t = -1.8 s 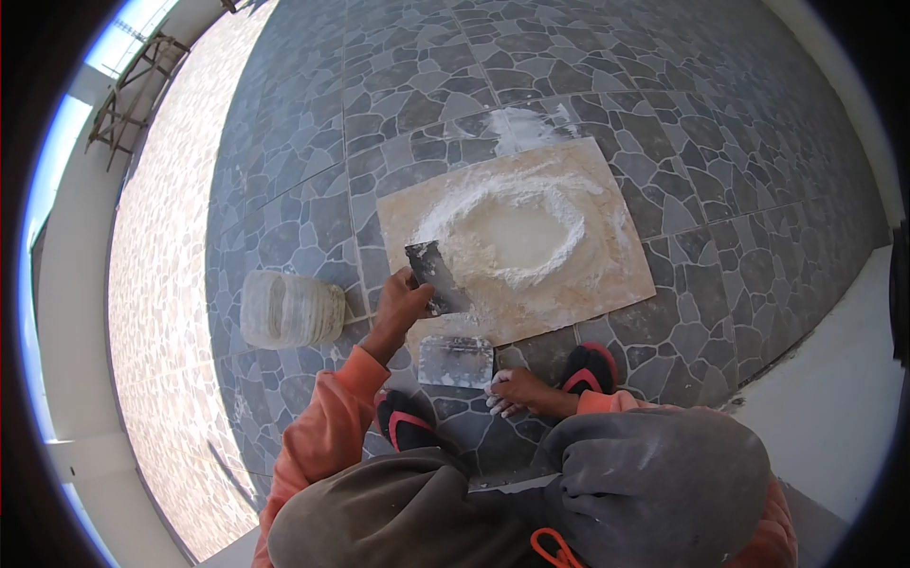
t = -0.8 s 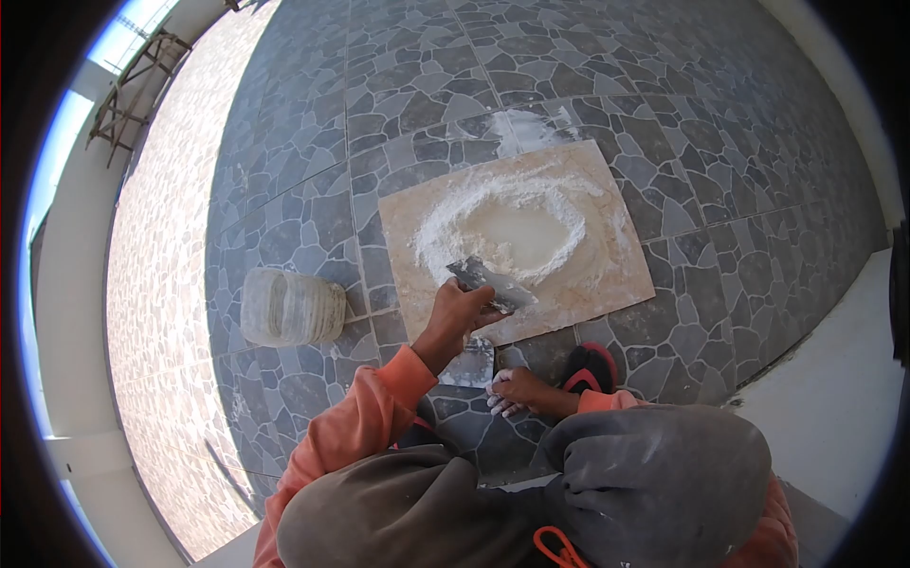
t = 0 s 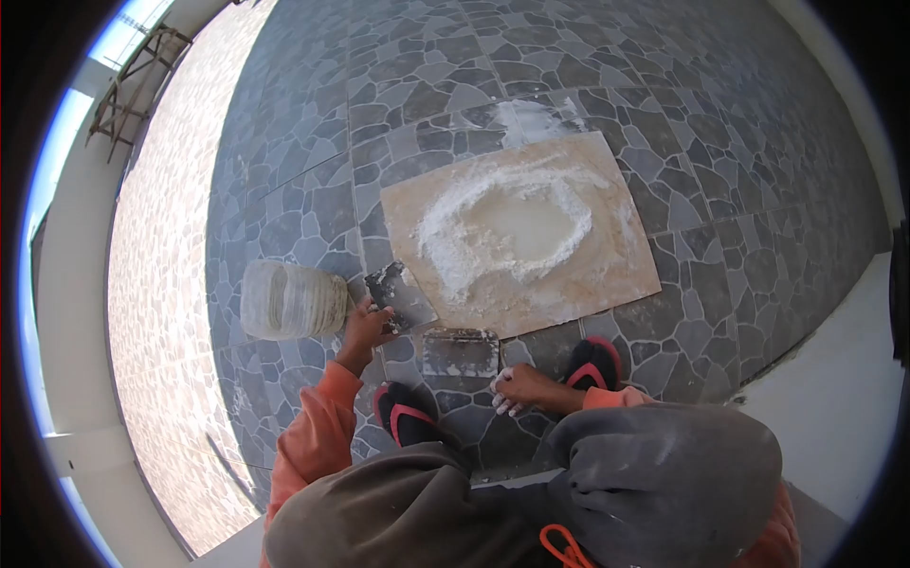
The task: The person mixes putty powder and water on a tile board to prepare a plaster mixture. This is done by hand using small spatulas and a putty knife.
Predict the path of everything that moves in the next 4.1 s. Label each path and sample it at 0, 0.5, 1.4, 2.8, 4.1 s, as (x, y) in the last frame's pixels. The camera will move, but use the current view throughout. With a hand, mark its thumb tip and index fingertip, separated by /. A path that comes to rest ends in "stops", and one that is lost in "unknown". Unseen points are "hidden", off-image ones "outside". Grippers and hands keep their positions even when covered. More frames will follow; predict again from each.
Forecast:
metal putty scraper with black grip: (400, 298) (399, 238) (444, 272) (532, 289) (529, 283)
left hand: (390, 307)/(387, 296) (387, 244)/(380, 233) (431, 288)/(425, 280) (497, 303)/(494, 306) (485, 293)/(486, 301)
right hand: (492, 385)/(493, 393) (495, 386)/(495, 394) (487, 352)/(483, 356) (572, 295)/(569, 299) (569, 292)/(566, 294)

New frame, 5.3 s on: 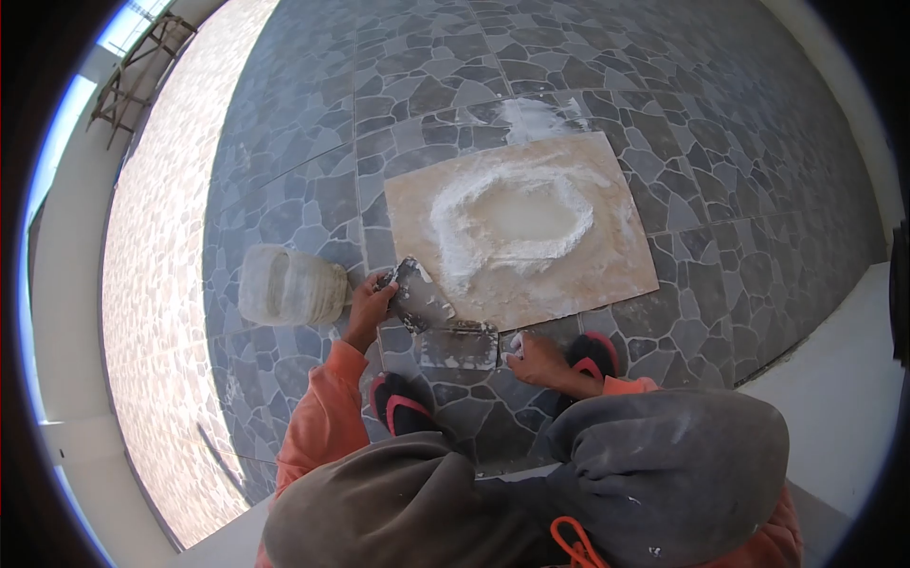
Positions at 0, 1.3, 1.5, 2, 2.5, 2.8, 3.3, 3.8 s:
metal putty scraper with black grip: (418, 295) (459, 290) (484, 286) (511, 276) (506, 321) (493, 332) (514, 310) (543, 293)
left hand: (394, 283)/(392, 274) (435, 276)/(436, 268) (458, 272)/(455, 264) (487, 266)/(491, 274) (489, 327)/(481, 331) (479, 343)/(469, 347) (496, 314)/(478, 309) (521, 306)/(504, 299)
right hand: (507, 358)/(519, 350) (502, 368)/(507, 368) (502, 367)/(507, 366) (497, 356)/(497, 361) (537, 326)/(525, 329) (521, 331)/(517, 336) (545, 305)/(541, 309) (577, 285)/(573, 287)

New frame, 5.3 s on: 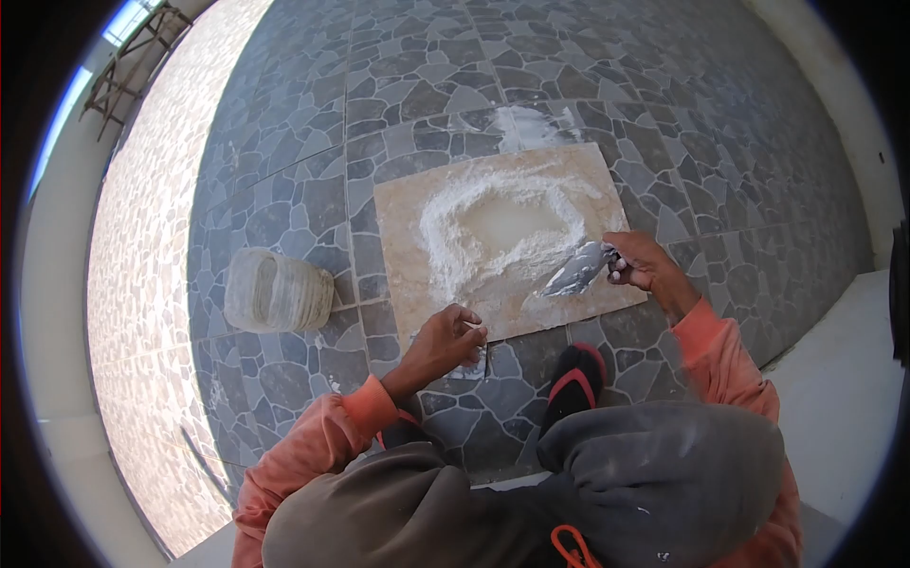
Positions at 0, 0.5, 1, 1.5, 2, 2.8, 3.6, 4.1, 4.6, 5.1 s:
metal putty scraper with black grip: (580, 270) (585, 214) (617, 156) (597, 170) (636, 177) (640, 181) (659, 197) stops
left hand: (482, 333)/(472, 327) (236, 224)/(225, 229) (293, 300)/(266, 282) (283, 329)/(279, 316) (268, 359)/(264, 352) (429, 380)/(429, 365) (411, 371)/(406, 357) (407, 381)/(403, 369) stops
right hand: (604, 234)/(609, 246) (580, 169)/(597, 175) (601, 117)/(614, 119) (588, 127)/(599, 132) (637, 140)/(646, 146) (651, 149)/(656, 157) (669, 165)/(670, 169) stops

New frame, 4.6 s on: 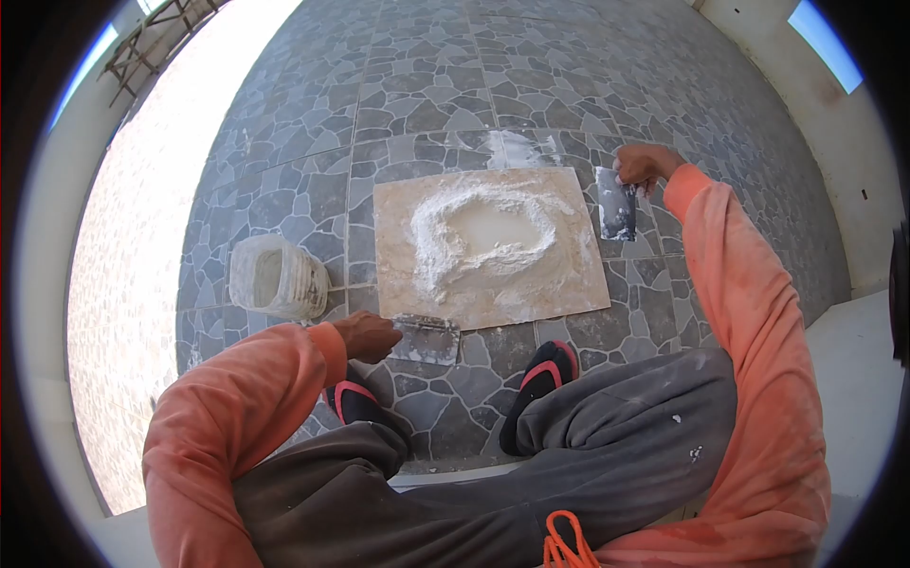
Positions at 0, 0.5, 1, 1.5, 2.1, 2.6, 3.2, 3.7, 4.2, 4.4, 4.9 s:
metal putty scraper with black grip: (616, 203) (616, 203) (614, 204) (611, 203) (596, 197) stops
left hand: (386, 353)/(383, 342) (387, 351)/(384, 341) (387, 351)/(383, 341) (347, 230)/(343, 227) (242, 280)/(241, 295) (239, 286)/(248, 291) (249, 297)/(243, 268) (262, 325)/(265, 306) (261, 316)/(263, 309) (264, 312)/(258, 311) (272, 288)/(257, 291)
right hand: (630, 178)/(628, 183) (628, 179)/(627, 181) (624, 181)/(623, 181) (623, 181)/(624, 182) (606, 170)/(607, 172) (609, 174)/(611, 173) stops

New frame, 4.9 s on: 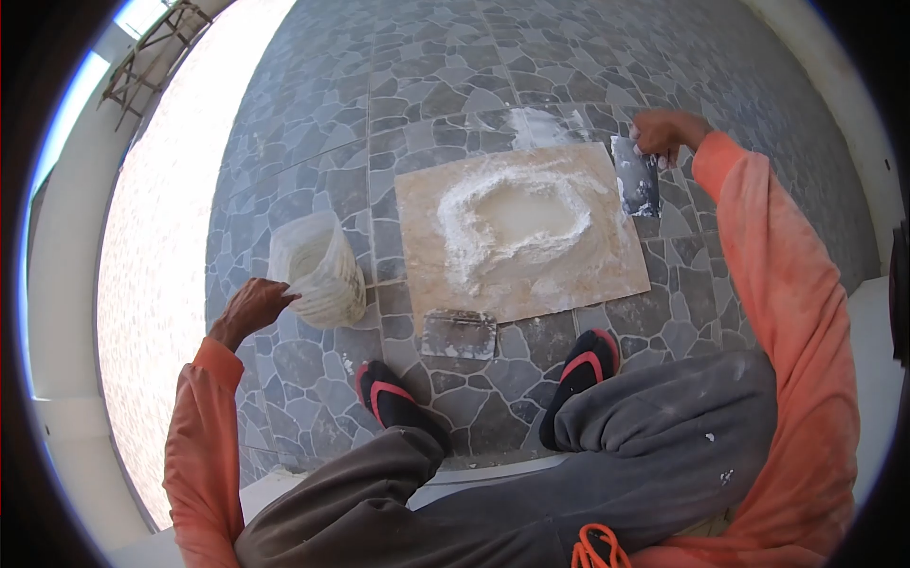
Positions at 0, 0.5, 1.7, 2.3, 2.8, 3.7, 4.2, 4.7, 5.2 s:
metal putty scraper with black grip: (636, 176) (636, 178) (656, 179) stops
translucent plastic water container: (317, 270) (361, 249) (446, 230) (446, 239) (447, 241) (448, 240) (448, 240) (450, 239) (444, 233)
left hand: (296, 297)/(281, 302) (330, 277)/(315, 275) (418, 245)/(391, 232) (422, 252)/(396, 238) (420, 258)/(391, 245) (418, 258)/(389, 245) (417, 258)/(389, 244) (416, 257)/(388, 243) (392, 255)/(375, 246)
right hand: (646, 147)/(650, 152) (647, 147)/(647, 151) (669, 152)/(667, 156) stops

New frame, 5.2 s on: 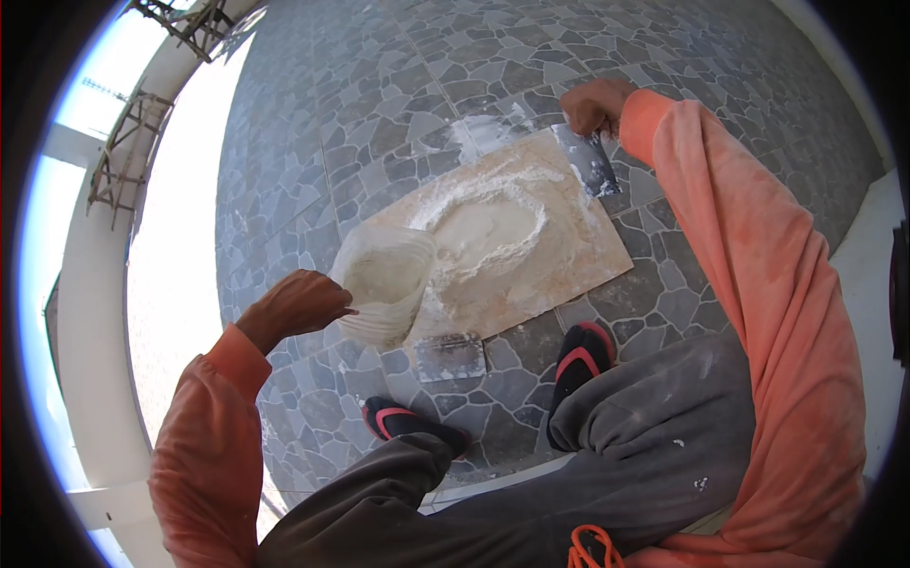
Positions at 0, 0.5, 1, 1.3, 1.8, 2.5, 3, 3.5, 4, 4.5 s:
translucent plastic water container: (382, 283) (331, 280) (283, 316) (280, 335) (286, 360) stops
left hand: (346, 313)/(330, 309) (306, 313)/(301, 313) (271, 341)/(264, 348) (273, 366)/(266, 373) (253, 378)/(251, 364) (278, 267)/(274, 274) (275, 338)/(273, 337) (301, 341)/(301, 340) (297, 340)/(295, 341) (289, 339)/(289, 339)

